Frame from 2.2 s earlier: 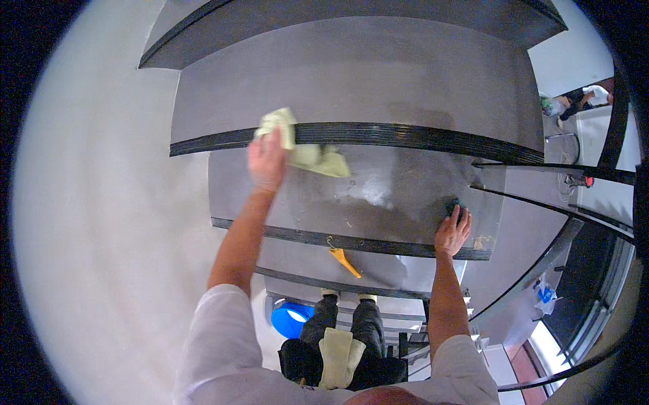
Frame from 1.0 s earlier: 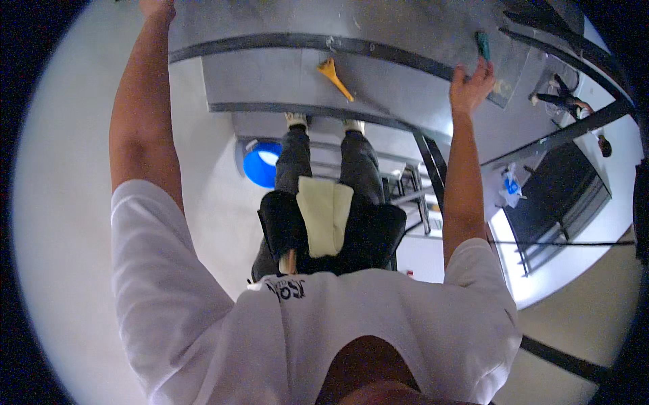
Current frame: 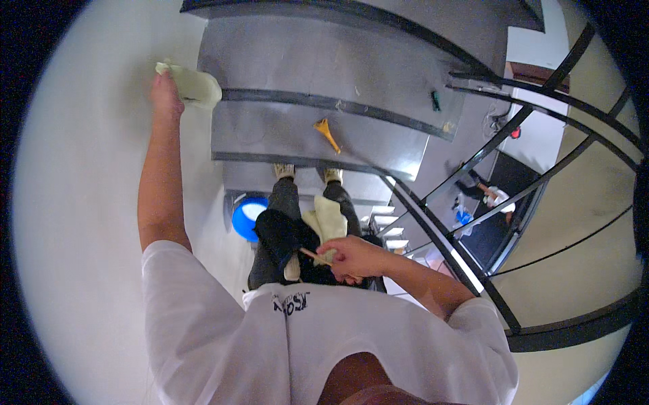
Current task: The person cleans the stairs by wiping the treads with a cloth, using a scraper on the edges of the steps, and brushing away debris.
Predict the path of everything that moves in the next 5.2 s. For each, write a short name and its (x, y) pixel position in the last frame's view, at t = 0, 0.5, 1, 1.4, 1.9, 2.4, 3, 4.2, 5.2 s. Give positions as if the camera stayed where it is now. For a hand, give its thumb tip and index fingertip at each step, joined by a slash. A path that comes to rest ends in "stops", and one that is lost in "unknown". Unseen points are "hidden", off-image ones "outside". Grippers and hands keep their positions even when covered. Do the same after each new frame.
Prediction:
light green cloth: (195, 86) (241, 39) (262, 28) (258, 23) (214, 36) (225, 47) (237, 60) (241, 45) (244, 42)
wooden stick: (316, 257) (384, 35) (380, 15) (356, 1) (408, 18) (333, 13) (276, 206) (271, 158) (270, 200)
left hand: (168, 68)/(172, 64) (212, 6)/(220, 14) (216, 4)/(223, 14) (209, 5)/(215, 17) (209, 3)/(214, 16) unknown
right hand: (336, 272)/(321, 257) (417, 75)/(413, 61) (409, 29)/(400, 17) (389, 18)/(368, 2) (362, 12)/(352, 1) (346, 31)/(337, 20) (287, 214)/(289, 217) (271, 181)/(270, 174) (269, 213)/(273, 199)

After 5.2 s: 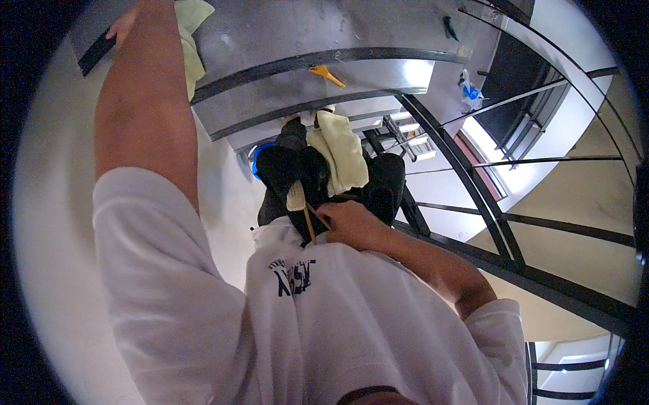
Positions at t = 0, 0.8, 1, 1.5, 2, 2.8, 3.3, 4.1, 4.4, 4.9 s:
light green cloth: (192, 38) hidden hidden hidden hidden (198, 11) (205, 8) (155, 67) (162, 75) (152, 78)
thin wooden stick: (309, 224) (309, 224) (263, 210) (289, 231) outside outside outside outside outside outside
right hand: (325, 232)/(320, 212) (383, 200)/(379, 178) (296, 230)/(297, 208) (328, 222)/(311, 210) (431, 14)/outside outside outside outside outside outside

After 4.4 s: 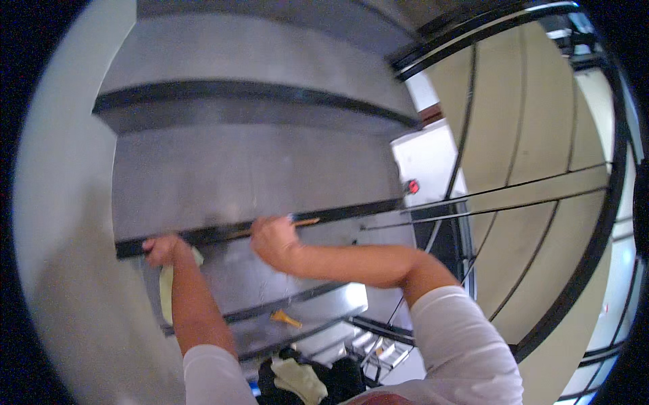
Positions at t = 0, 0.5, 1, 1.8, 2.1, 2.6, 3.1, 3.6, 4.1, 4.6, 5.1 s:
light green cloth: (167, 289) (158, 287) (161, 284) (161, 286) (160, 285) (160, 286) (156, 280) (154, 272) (186, 247) (155, 273) (157, 285)
thin wooden stick: (299, 223) (282, 201) (299, 217) (286, 222) (296, 224) (287, 223) (293, 226) (288, 220) (267, 220) (255, 221) (251, 213)
right hand: (264, 241)/(264, 234) (238, 227)/(239, 226) (250, 224)/(238, 221) (228, 232)/(222, 226) (239, 232)/(227, 222) (227, 235)/(219, 225) (246, 224)/(235, 220) (239, 231)/(233, 227) (214, 239)/(210, 232) (205, 241)/(200, 231) (212, 225)/(199, 219)

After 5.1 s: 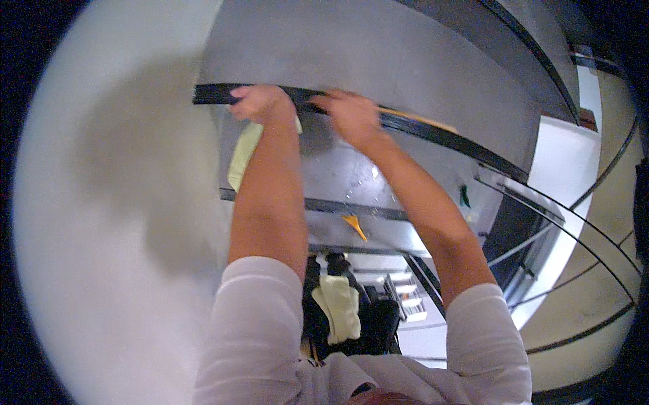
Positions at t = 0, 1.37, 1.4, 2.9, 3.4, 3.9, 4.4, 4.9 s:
light green cloth: (243, 154) (261, 106) (248, 102) (335, 124) (215, 317) (219, 323) (234, 317) (260, 302)
thin wooden stick: (398, 113) (480, 174) (481, 175) (408, 346) (337, 371) (344, 362) (331, 390) (338, 380)
left hand: (236, 94)/(243, 104) (274, 93)/(258, 69) (252, 84)/(234, 64) (326, 123)/(344, 105) (193, 316)/(178, 304) (213, 328)/(198, 318) (225, 319)/(213, 307) (255, 313)/(243, 297)
right hand: (344, 108)/(329, 96) (466, 127)/(471, 118) (465, 127)/(470, 117) (412, 327)/(408, 321) (350, 377)/(349, 373) (325, 346)/(325, 346) (315, 382)/(314, 369) (351, 339)/(353, 331)

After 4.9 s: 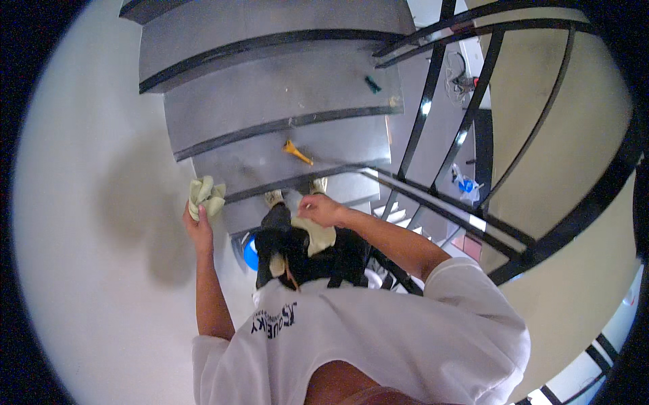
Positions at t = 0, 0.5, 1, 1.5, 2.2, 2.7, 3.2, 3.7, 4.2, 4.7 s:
light green cloth: (207, 196) (266, 156) (244, 158) (242, 188) (268, 157) (262, 115) (337, 82) (258, 92) (360, 84) (414, 111)
dark green scouring sponge: (372, 84) (372, 84) (372, 85) (362, 85) (254, 173) (238, 206) (207, 189) (197, 166) (200, 159) (201, 159)
left hand: (202, 204)/(194, 197) (252, 158)/(238, 151) (232, 163)/(223, 162) (228, 192)/(217, 192) (246, 171)/(255, 160) (230, 208)/(232, 197) (204, 190)/(204, 187) (215, 148)/(210, 151) (223, 145)/(216, 148) (223, 147)/(215, 149)
right hand: (299, 213)/(303, 210) (379, 103)/(382, 88) (371, 96)/(374, 92) (366, 89)/(369, 85) (283, 160)/(275, 141) (274, 126)/(265, 120) (335, 101)/(333, 90) (267, 103)/(263, 92) (358, 99)/(359, 86) (409, 114)/(414, 110)

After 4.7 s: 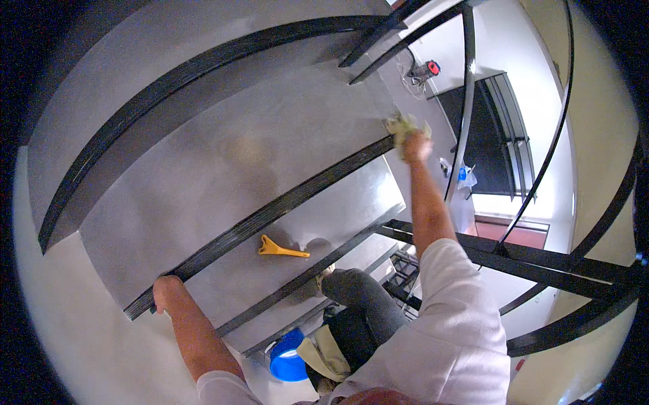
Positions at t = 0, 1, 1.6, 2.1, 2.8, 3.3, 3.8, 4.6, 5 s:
light green cloth: (407, 130) (104, 244) (141, 211) (146, 181) (256, 169) (303, 148) (298, 122) (280, 166) (280, 166)
dark green scouring sponge: (153, 309) (163, 307) (162, 309) (159, 316) (151, 315) (145, 313) (142, 313) (208, 201) (215, 194)
yellow scraper: (281, 249) (281, 249) (281, 249) (281, 249) (281, 249) (281, 249) (281, 249) (332, 220) (386, 145)
left hand: (171, 283)/(164, 287) (165, 295)/(167, 298) (162, 298)/(167, 300) (176, 288)/(170, 293) (162, 284)/(161, 287) (157, 283)/(153, 284) (148, 278)/(142, 276) (211, 207)/(200, 195) (216, 205)/(204, 193)
right hand: (402, 136)/(406, 127) (107, 224)/(98, 221) (157, 242)/(139, 229) (146, 206)/(137, 188) (266, 195)/(257, 175) (314, 165)/(314, 145) (298, 136)/(304, 115) (349, 234)/(347, 231) (384, 159)/(395, 148)

